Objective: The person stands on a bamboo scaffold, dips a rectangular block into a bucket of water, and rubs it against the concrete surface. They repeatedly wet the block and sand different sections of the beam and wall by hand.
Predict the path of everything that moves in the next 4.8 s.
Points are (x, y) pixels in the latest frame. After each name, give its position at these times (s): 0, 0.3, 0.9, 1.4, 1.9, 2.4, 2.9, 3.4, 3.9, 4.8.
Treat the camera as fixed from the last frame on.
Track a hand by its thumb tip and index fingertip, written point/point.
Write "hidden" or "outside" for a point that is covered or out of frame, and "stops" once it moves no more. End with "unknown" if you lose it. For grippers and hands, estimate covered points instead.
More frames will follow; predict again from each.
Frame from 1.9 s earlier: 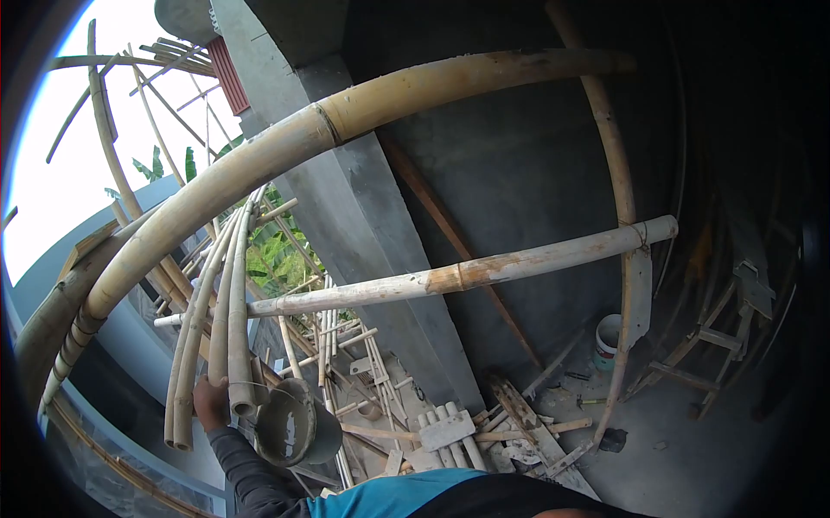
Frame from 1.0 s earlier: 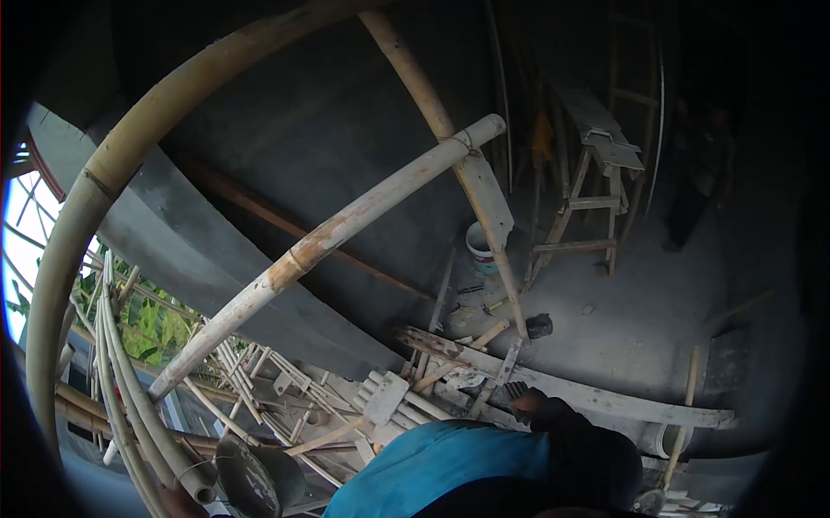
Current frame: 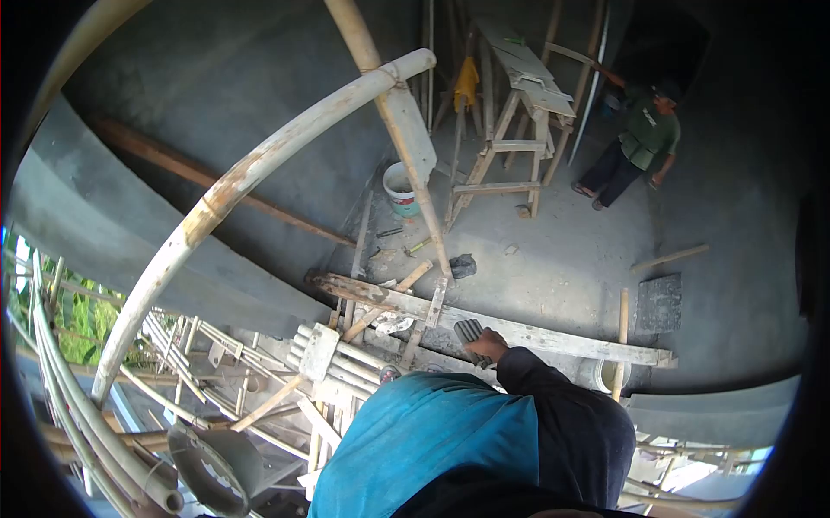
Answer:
gray rectangular ridged block: (456, 316) (457, 311) (216, 480) (215, 488) (232, 475) (216, 502) (140, 299) (67, 148) hidden hidden

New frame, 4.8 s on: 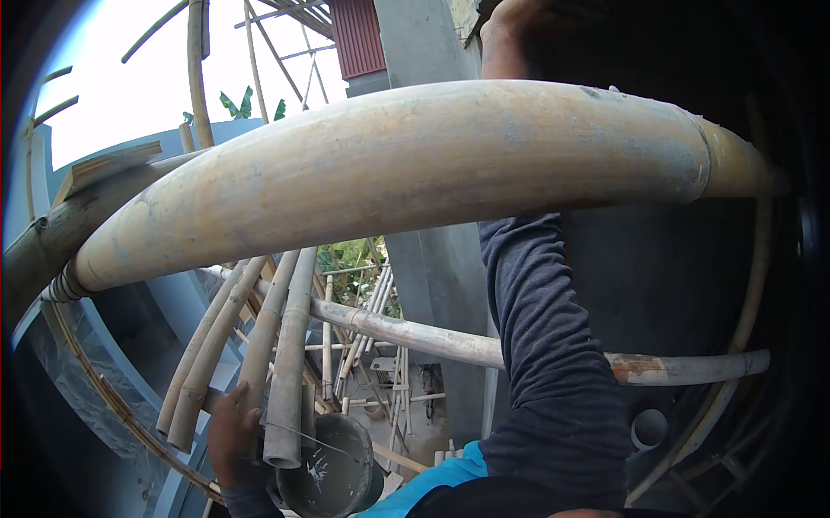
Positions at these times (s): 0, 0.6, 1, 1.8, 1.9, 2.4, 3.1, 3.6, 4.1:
gray rectangular ridged block: (519, 5) (454, 50) (545, 7) outside outside outside hidden hidden outside
right hand: (506, 42)/(487, 31) (478, 17)/(445, 10) (555, 1)/outside outside/(589, 8) (528, 15)/(565, 36) outside unknown

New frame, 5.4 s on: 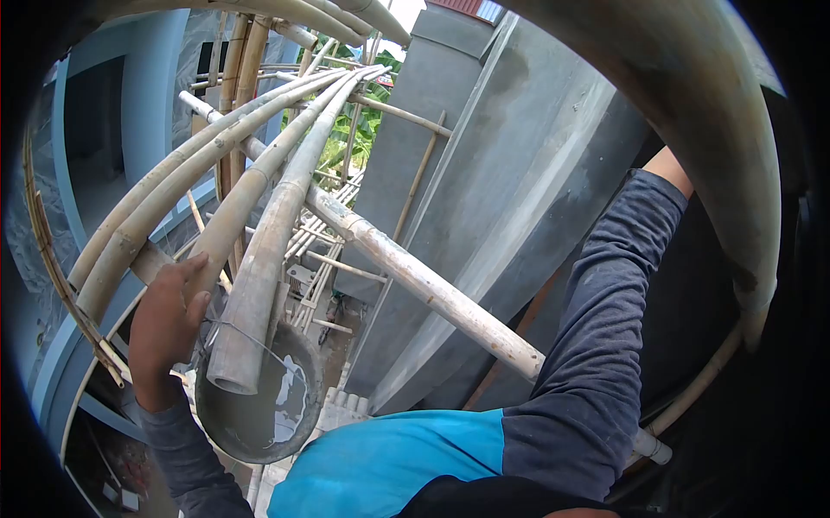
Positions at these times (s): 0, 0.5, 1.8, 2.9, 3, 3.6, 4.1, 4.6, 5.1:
gray rectangular ridged block: hidden (638, 48) hidden outside outside outside outside outside outside
right hand: (763, 112)/(760, 130) (662, 55)/(642, 27) unknown

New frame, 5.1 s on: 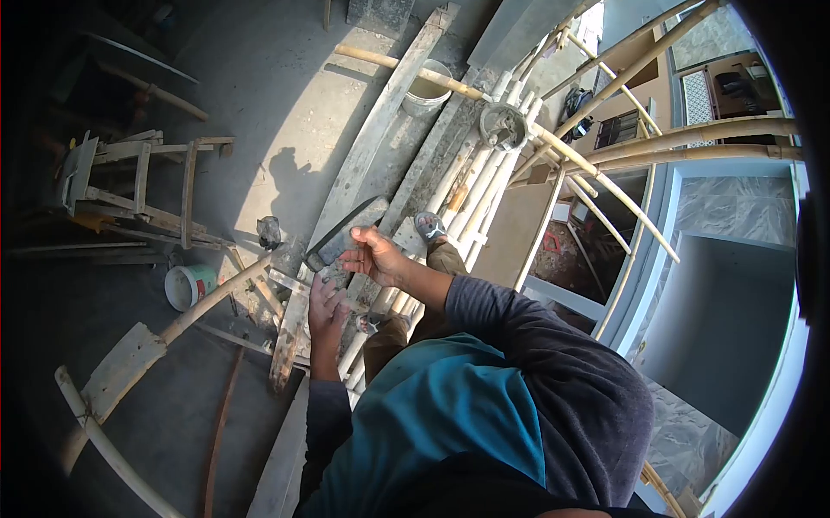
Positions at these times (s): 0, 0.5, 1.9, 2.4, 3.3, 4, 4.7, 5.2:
gray rectangular ridged block: (346, 234) (408, 194) (368, 276) (379, 265) (380, 258) (381, 255) (413, 164) (447, 125)
wooden-handled mortar trowel: (502, 129) (502, 129) (503, 134) (512, 132) (506, 128) (497, 131) (498, 122) (463, 134)
left hand: (336, 297)/(313, 276) (404, 202)/(402, 198) (367, 278)/(352, 277) (378, 270)/(364, 267) (380, 264)/(366, 260) (381, 261)/(367, 255) (395, 155)/(410, 154) (436, 102)/(452, 107)
right hand: (352, 230)/(355, 230) (417, 195)/(403, 200) (505, 134)/(510, 144) (513, 140)/(516, 141) (501, 129)/(507, 140) (496, 136)/(505, 145) (496, 148)/(497, 151) (473, 160)/(483, 151)

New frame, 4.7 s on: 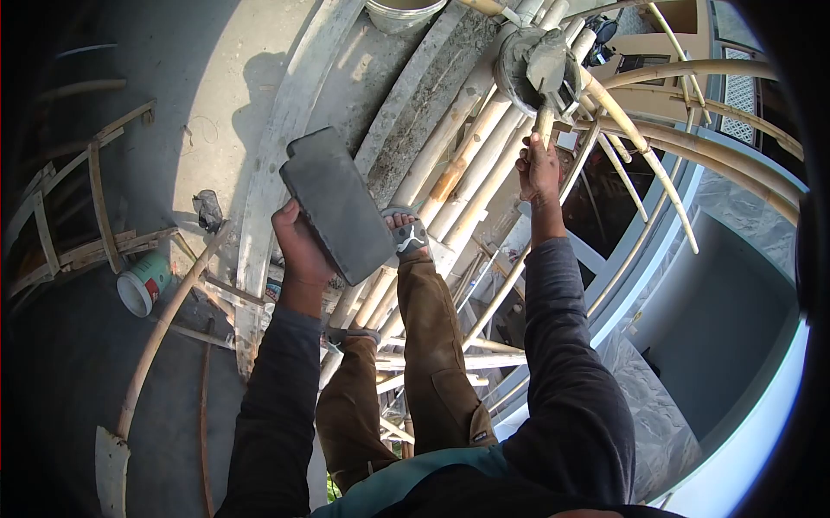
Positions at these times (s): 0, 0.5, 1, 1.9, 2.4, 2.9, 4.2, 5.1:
gray rectangular ridged block: (337, 205) (418, 130) (354, 140) (92, 476) hidden hidden hidden hidden
wooden-handled mortar trowel: (547, 80) (470, 127) (554, 124) hidden hidden hidden hidden hidden
left hand: (289, 194)/(334, 172) (377, 48)/(442, 59) (283, 95)/(364, 88) unknown
right hand: (534, 132)/(533, 133) (485, 178)/(514, 170) (521, 179)/(542, 167) unknown

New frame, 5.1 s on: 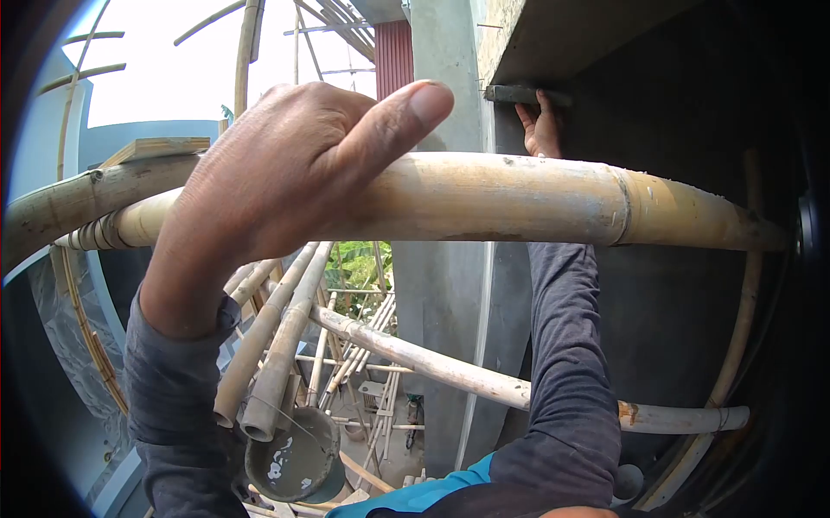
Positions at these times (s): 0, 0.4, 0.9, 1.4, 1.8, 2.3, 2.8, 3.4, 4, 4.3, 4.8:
gray rectangular ridged block: (527, 96) (534, 88) (580, 62) (520, 98) (523, 82) (576, 76) (542, 75) (538, 70) (639, 271) (653, 383) (606, 48)
left hand: (443, 116)/(367, 156) (337, 125)/(288, 183) (335, 157)/(295, 178) (333, 150)/(292, 180) (339, 167)/(291, 180) (292, 169)/(333, 117) (312, 170)/(338, 102) (318, 167)/(341, 117) (341, 140)/(296, 177) (338, 143)/(321, 156) (335, 125)/(306, 163)
right hand: (539, 89)/(548, 87) (552, 83)/(550, 82) (612, 66)/(602, 65) (536, 91)/(535, 88) (547, 78)/(543, 75) (617, 80)/(598, 69) (576, 71)/(568, 71) (584, 63)/(571, 62) (613, 189)/(592, 177) (688, 396)/(677, 360) (652, 13)/(636, 43)

